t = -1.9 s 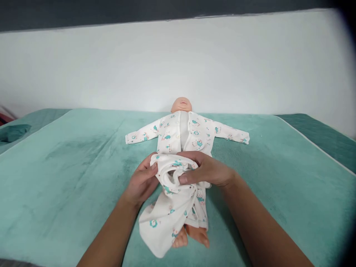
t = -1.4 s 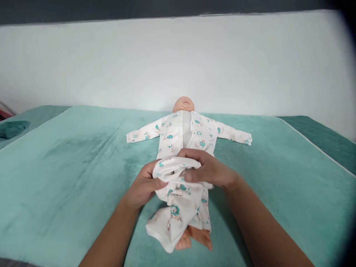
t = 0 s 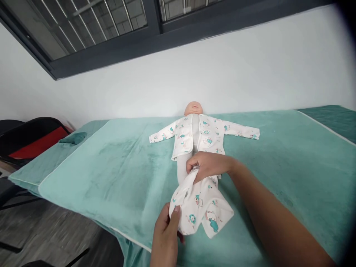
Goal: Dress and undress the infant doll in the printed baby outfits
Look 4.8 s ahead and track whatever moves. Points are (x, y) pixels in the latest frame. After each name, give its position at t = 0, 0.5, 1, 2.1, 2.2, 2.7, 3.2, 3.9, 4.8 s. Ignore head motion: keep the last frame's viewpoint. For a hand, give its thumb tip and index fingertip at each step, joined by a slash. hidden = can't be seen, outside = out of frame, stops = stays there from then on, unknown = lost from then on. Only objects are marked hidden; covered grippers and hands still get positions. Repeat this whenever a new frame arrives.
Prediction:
white printed baby pants: (199, 202) (198, 200) (194, 191) (188, 182) (186, 183) (183, 186) (188, 185) (189, 187) (184, 186)
left hand: (182, 204)/(184, 205) (191, 211)/(187, 205) (181, 191)/(180, 185) (172, 173)/(171, 184) (170, 168)/(169, 178) (169, 166)/(168, 174) (179, 197)/(176, 208) (170, 191)/(170, 197) (170, 181)/(168, 176)
right hand: (194, 184)/(191, 178) (192, 183)/(192, 178) (189, 178)/(196, 172) (182, 165)/(187, 167) (182, 166)/(185, 167) (191, 186)/(178, 168) (186, 172)/(190, 171) (186, 171)/(182, 166) (190, 178)/(186, 170)

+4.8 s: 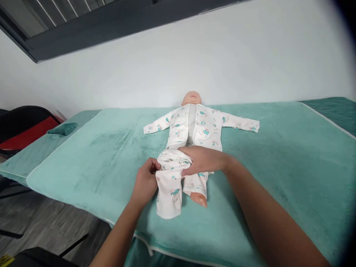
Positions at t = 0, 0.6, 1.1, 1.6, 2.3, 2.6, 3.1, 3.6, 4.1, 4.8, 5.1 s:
white printed baby pants: (177, 180) (179, 177) (180, 173) (180, 172) (184, 173) (184, 173) (184, 173) (184, 173) (184, 173) (185, 173) (183, 171)
white printed baby shirt: (196, 125) (196, 125) (196, 125) (196, 125) (196, 121) (198, 121) (196, 125) (193, 125) (193, 125) (189, 119) (189, 119)
left hand: (162, 175)/(160, 170) (163, 176)/(163, 187) (162, 167)/(160, 170) (162, 175)/(164, 177) (178, 140)/(174, 133) (172, 132)/(170, 134) (156, 140)/(154, 139) (165, 127)/(165, 123) (160, 119)/(158, 116) (175, 158)/(180, 154) (174, 157)/(172, 156)
right hand: (182, 172)/(178, 164) (181, 161)/(182, 159) (181, 162)/(184, 159) (182, 155)/(186, 153) (192, 132)/(198, 129) (207, 126)/(207, 128) (234, 119)/(233, 118) (209, 125)/(209, 117) (203, 124)/(204, 128) (197, 152)/(200, 149) (196, 143)/(193, 142)

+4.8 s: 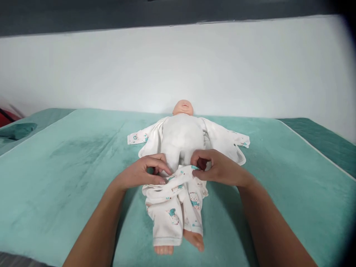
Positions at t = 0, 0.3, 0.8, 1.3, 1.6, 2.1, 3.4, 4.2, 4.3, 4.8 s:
white printed baby pants: (177, 200) (175, 197) (177, 188) (179, 190) (178, 192) (177, 190) (186, 191) (184, 184) (183, 183) (182, 181)
infant doll: (182, 142) (182, 142) (182, 142) (182, 142) (182, 142) (182, 142) (183, 139) (183, 136) (183, 135) (183, 131)
left hand: (167, 183)/(172, 176) (166, 182)/(162, 180) (162, 151)/(160, 150) (167, 162)/(160, 166) (158, 163)/(157, 169) (158, 154)/(157, 158) (163, 179)/(161, 170) (161, 158)/(158, 158) (161, 156)/(157, 156) (160, 136)/(157, 136)
right hand: (193, 174)/(196, 171) (192, 164)/(189, 163) (198, 148)/(193, 142) (196, 147)/(203, 151) (201, 154)/(203, 159) (205, 167)/(200, 166) (203, 150)/(205, 147) (206, 144)/(203, 137) (206, 144)/(203, 137) (205, 141)/(206, 145)

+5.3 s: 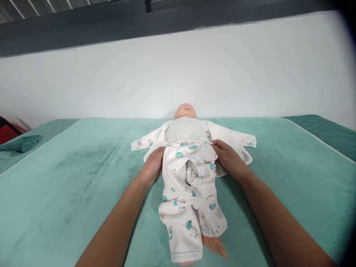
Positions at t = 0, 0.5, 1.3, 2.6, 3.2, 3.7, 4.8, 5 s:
white printed baby pants: (190, 193) (191, 195) (190, 191) (190, 189) (187, 186) (191, 184) (190, 176) (192, 176)
left hand: (170, 148)/(175, 147) (171, 147)/(174, 142) (171, 149)/(175, 144) (171, 148)/(176, 148) (162, 138)/(165, 137) (166, 139)/(169, 139) (172, 122)/(172, 123) (174, 123)/(174, 123)
right hand: (207, 146)/(209, 149) (209, 148)/(211, 141) (206, 150)/(207, 145) (206, 145)/(208, 145) (208, 138)/(204, 142) (210, 135)/(206, 138) (199, 118)/(203, 126) (197, 119)/(199, 125)

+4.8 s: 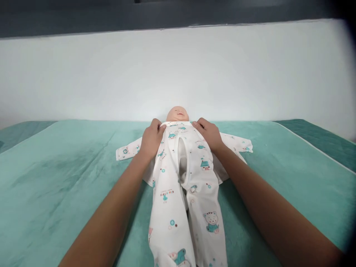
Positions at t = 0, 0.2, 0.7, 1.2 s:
left hand: (165, 126)/(164, 128) (166, 128)/(167, 127) (162, 125)/(161, 133) (164, 133)/(171, 128)
right hand: (194, 123)/(199, 131) (192, 124)/(194, 129) (194, 123)/(198, 131) (196, 131)/(188, 128)

